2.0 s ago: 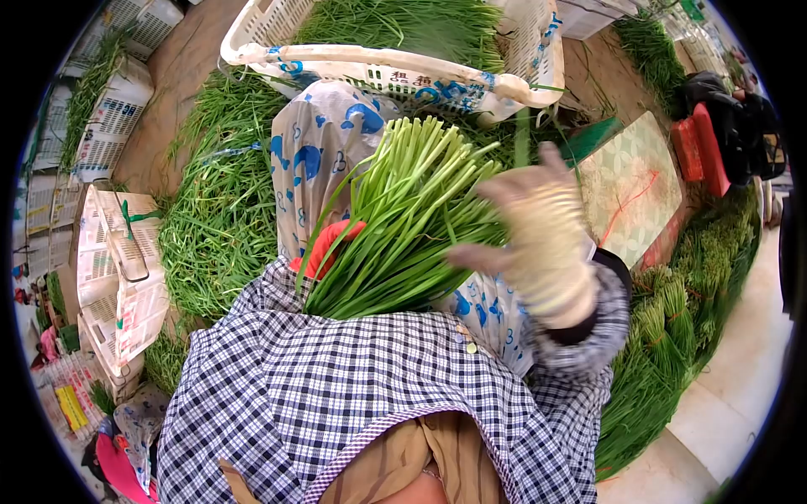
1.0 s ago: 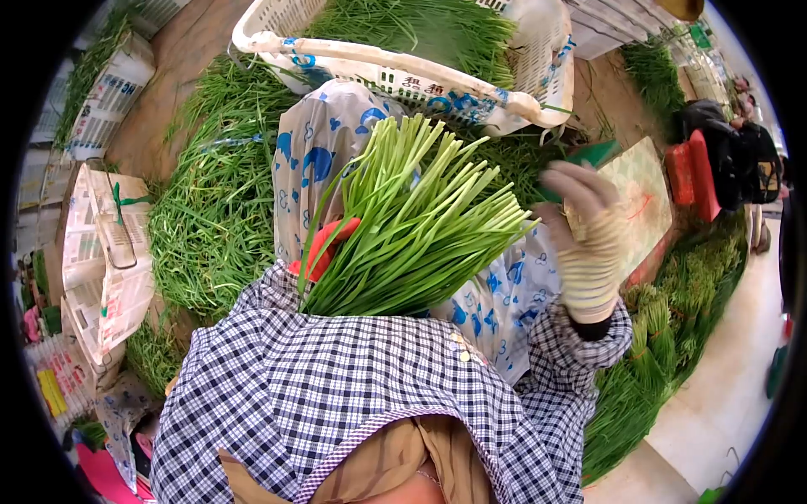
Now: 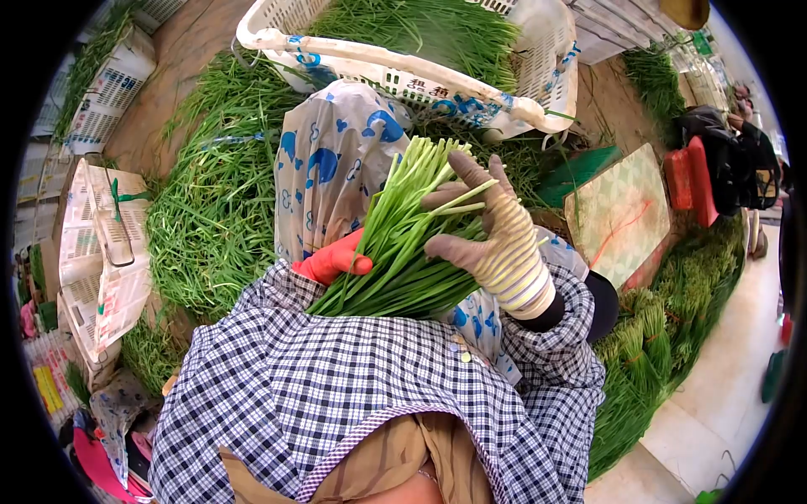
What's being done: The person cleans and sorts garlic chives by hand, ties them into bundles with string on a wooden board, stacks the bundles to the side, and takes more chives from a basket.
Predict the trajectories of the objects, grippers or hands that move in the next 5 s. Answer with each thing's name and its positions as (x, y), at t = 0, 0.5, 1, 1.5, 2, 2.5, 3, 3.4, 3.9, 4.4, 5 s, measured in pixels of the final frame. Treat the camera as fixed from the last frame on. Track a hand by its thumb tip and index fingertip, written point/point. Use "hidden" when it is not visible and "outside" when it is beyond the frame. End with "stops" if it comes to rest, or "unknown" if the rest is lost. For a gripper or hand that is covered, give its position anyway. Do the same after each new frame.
bunch of garlic chives: (403, 242) (403, 241) (402, 243) (417, 241) (430, 241) (417, 236) (431, 243) (420, 241) (424, 241) (420, 245) (405, 246)
left hand: (372, 265)/(411, 226) (375, 262)/(411, 224) (374, 264)/(411, 224) (384, 300)/(414, 225) (384, 289)/(411, 220) (361, 227)/(388, 219) (397, 272)/(419, 207) (388, 231)/(416, 214) (393, 235)/(430, 190) (386, 230)/(416, 221) (383, 225)/(407, 200)
right hand: (436, 237)/(454, 152) (437, 243)/(472, 137) (443, 247)/(451, 149) (461, 221)/(431, 171) (523, 205)/(557, 129) (556, 226)/(586, 183) (511, 215)/(511, 170) (492, 221)/(528, 174) (491, 225)/(509, 175) (512, 219)/(550, 177) (438, 226)/(435, 201)

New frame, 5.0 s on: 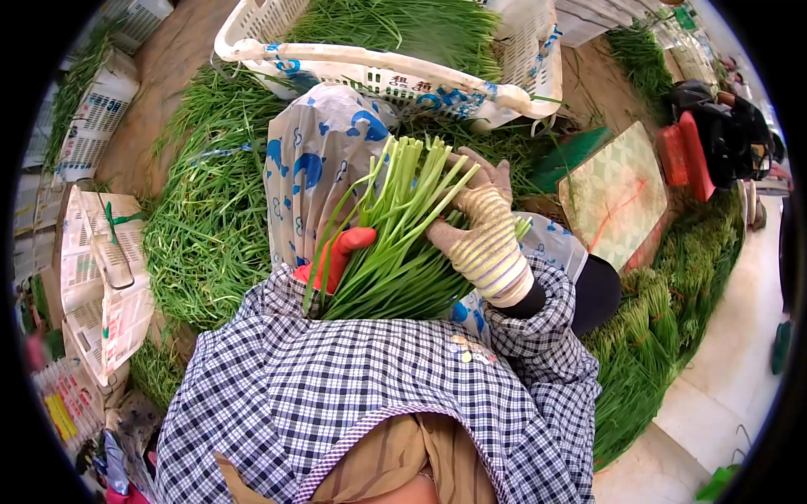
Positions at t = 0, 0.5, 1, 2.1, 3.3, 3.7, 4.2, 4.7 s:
bunch of garlic chives: (397, 246) (407, 237) (423, 251) (427, 258) (649, 182) (670, 175) (699, 44) (490, 95)
left hand: (372, 227)/(396, 199) (358, 232)/(406, 212) (399, 286)/(426, 214) (433, 242)/(449, 228) (354, 141)/(374, 98) (627, 237)/(694, 211) (503, 232)/(509, 203) (430, 155)/(442, 168)
right hand: (428, 223)/(423, 198) (736, 157)/(742, 150) (464, 164)/(460, 140) (485, 217)/(476, 163) (762, 228)/(766, 222) (741, 176)/(745, 157) unknown

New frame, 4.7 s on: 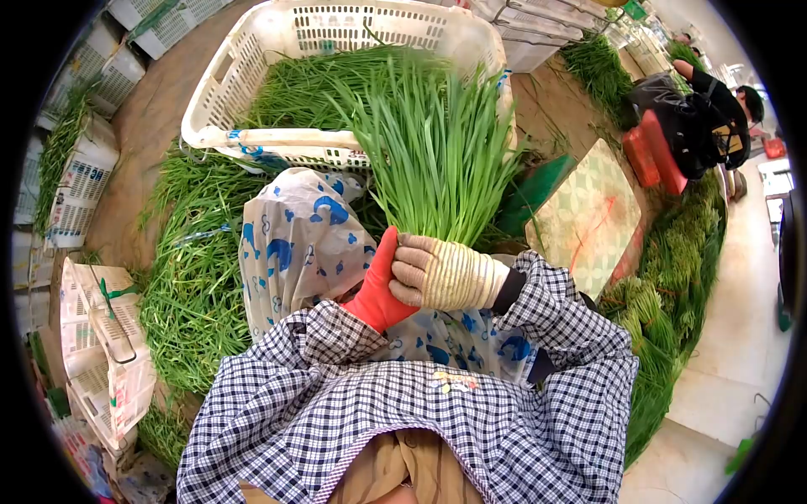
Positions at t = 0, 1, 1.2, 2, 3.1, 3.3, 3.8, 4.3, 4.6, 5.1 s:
bunch of garlic chives: (435, 164) (430, 194) (430, 188) (436, 191) (431, 216) (440, 220) (690, 186) (686, 283) (633, 249) (625, 246)
left hand: (388, 231)/(399, 243) (389, 236)/(449, 240) (396, 244)/(440, 242) (420, 265)/(445, 261) (288, 146)/(387, 119) (300, 132)/(415, 118) (690, 141)/(733, 180) (644, 233)/(672, 231) (597, 208)/(625, 209) (580, 198)/(608, 201)
right hand: (412, 293)/(395, 281) (464, 249)/(466, 225) (442, 253)/(440, 232) (460, 280)/(456, 260) (641, 247)/(663, 235) (629, 251)/(665, 232) (675, 184)/(753, 191) (640, 264)/(683, 241) (603, 258)/(641, 239) (580, 244)/(615, 213)

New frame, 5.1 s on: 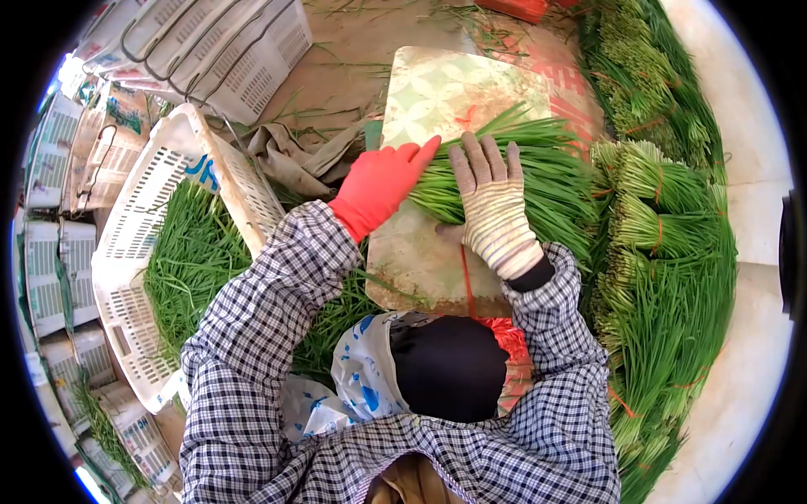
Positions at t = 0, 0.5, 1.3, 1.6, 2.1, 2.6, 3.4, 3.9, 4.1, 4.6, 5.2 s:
bunch of garlic chives: (511, 179) (462, 181) stops
bunch of garlic chives: hidden hidden hidden (194, 345) (205, 345) (200, 350) (151, 336) (126, 345) (100, 390) (233, 476) (228, 486)
left hand: (395, 176)/(435, 138) (384, 275)/(383, 217) (150, 381)/(141, 372) (153, 383)/(142, 374) (152, 381)/(141, 373) (154, 381)/(144, 373) (167, 355)/(148, 333) (130, 357)/(124, 334) (99, 405)/(89, 373) (183, 479)/(177, 423) (188, 483)/(182, 450)
right hand: (446, 227)/(455, 148) (458, 222)/(457, 146) (191, 362)/(175, 343) (219, 361)/(200, 337) (223, 358)/(221, 334) (216, 366)/(219, 347) (178, 342)/(169, 329) (169, 360)/(158, 337) (143, 405)/(114, 377) unknown

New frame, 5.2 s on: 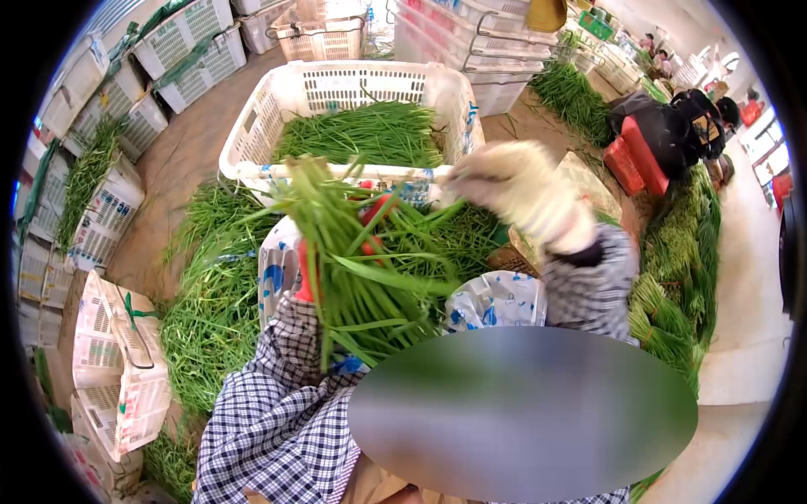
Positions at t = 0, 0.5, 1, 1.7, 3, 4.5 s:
bunch of garlic chives: (353, 265) (380, 254) (389, 265) (413, 260) (391, 242) (386, 234)
left hand: (299, 217)/(371, 187) (347, 220)/(405, 210) (359, 213)/(403, 204) (393, 209)/(420, 213) (388, 331)/(398, 316) (376, 321)/(376, 288)
right hand: (467, 184)/(462, 170) (452, 192)/(442, 172) (637, 158)/(631, 151) (465, 229)/(457, 221) (454, 138)/(449, 134) (452, 172)/(454, 167)

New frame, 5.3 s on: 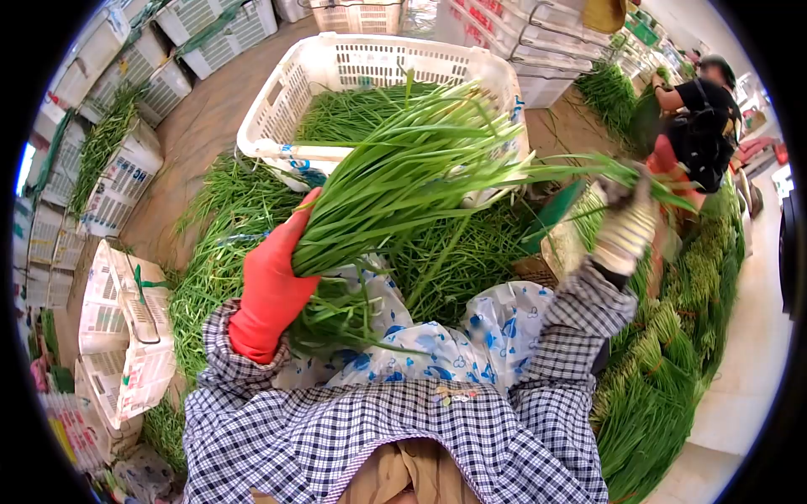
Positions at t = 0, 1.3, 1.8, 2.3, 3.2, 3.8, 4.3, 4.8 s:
bunch of garlic chives: (391, 189) (340, 284) (346, 283) (347, 284) (350, 285) (343, 284) (343, 282) (337, 280)
left hand: (317, 260)/(317, 192) (275, 293)/(297, 276) (274, 291)/(298, 274) (278, 290)/(300, 269) stops
right hand: (637, 169)/(626, 167) (475, 208)/(458, 217) (463, 197)/(450, 205) (408, 270)/(410, 240) (531, 233)/(523, 228) (386, 255)/(403, 241) (389, 254)/(390, 248) (375, 249)/(377, 242)

